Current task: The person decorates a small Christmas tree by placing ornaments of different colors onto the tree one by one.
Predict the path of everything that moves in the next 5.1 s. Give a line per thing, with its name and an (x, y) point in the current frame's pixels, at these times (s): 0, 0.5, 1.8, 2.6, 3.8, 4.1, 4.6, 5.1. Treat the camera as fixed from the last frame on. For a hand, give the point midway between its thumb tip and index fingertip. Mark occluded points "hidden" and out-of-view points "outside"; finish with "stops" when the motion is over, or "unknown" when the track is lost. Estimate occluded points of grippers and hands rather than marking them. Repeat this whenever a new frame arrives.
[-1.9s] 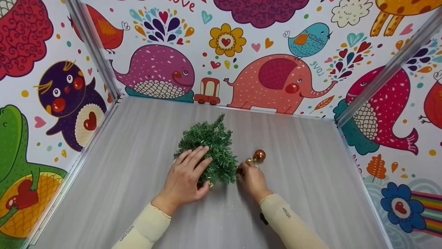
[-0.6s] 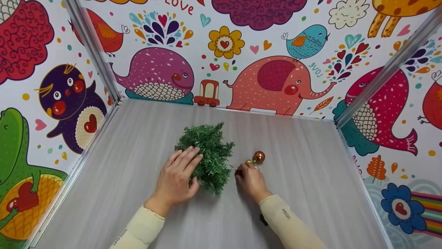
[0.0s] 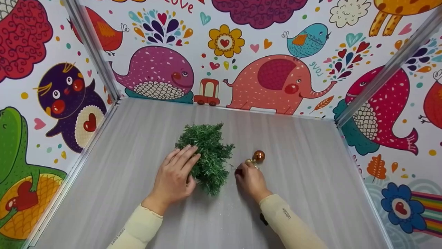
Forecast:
small dark red ball ornament: (238, 172) (238, 171) (244, 169) (231, 176) (220, 185) (221, 187) (219, 189) (212, 190)
left hand: (194, 167) (193, 167) (196, 167) (206, 172) (212, 180) (208, 181) stops
right hand: (237, 175) (237, 174) (244, 174) (231, 180) (221, 188) (222, 190) (220, 192) (213, 186)

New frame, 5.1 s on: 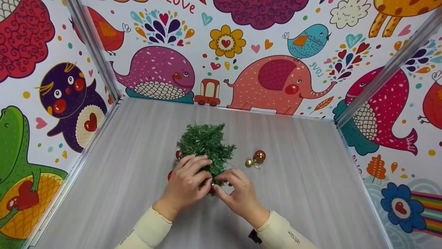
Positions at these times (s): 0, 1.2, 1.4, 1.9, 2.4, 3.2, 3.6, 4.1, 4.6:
small dark red ball ornament: (214, 190) (212, 188) (213, 187) (218, 186) (223, 181) hidden hidden hidden hidden
right hand: (215, 186) (217, 185) (218, 183) (221, 179) (223, 174) stops

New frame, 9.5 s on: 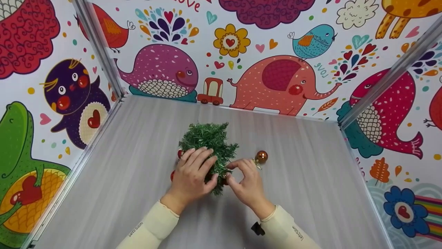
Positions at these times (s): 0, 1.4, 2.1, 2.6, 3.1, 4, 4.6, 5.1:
small dark red ball ornament: (226, 182) (226, 182) (226, 182) (221, 183) (209, 186) (187, 189) hidden hidden
left hand: (216, 168) (216, 168) (217, 169) (212, 169) (203, 170) (187, 169) stops
right hand: (228, 173) (265, 160) stops

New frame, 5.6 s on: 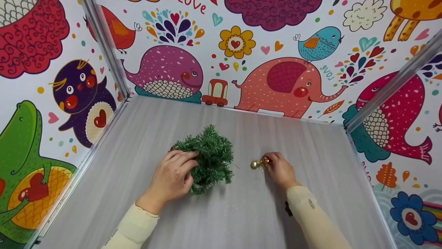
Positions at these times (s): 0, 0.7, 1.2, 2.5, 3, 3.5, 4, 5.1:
shiny copper ball ornament: (267, 160) (267, 160) (266, 160) (252, 169) (238, 178) (229, 185) (226, 189) (216, 198)
left hand: (191, 171) (192, 169) (193, 169) (207, 175) (215, 184) (215, 192) (211, 187) (214, 186)
right hand: (266, 163) (266, 163) (266, 163) (251, 173) (237, 181) (230, 188) (226, 191) (218, 191)

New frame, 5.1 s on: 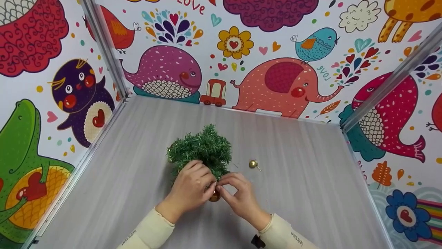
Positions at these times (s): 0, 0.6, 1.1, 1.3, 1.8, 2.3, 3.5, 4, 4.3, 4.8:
shiny copper ball ornament: (215, 196) (222, 189) (222, 182) (221, 186) (221, 185) (219, 187) (215, 186) stops
left hand: (213, 184) (213, 182) (213, 177) (213, 176) (211, 175) (209, 177) (196, 157) stops
right hand: (217, 189) (221, 186) (223, 180) (223, 178) (222, 176) (221, 179) (231, 180) (258, 173) (260, 169) (254, 167)

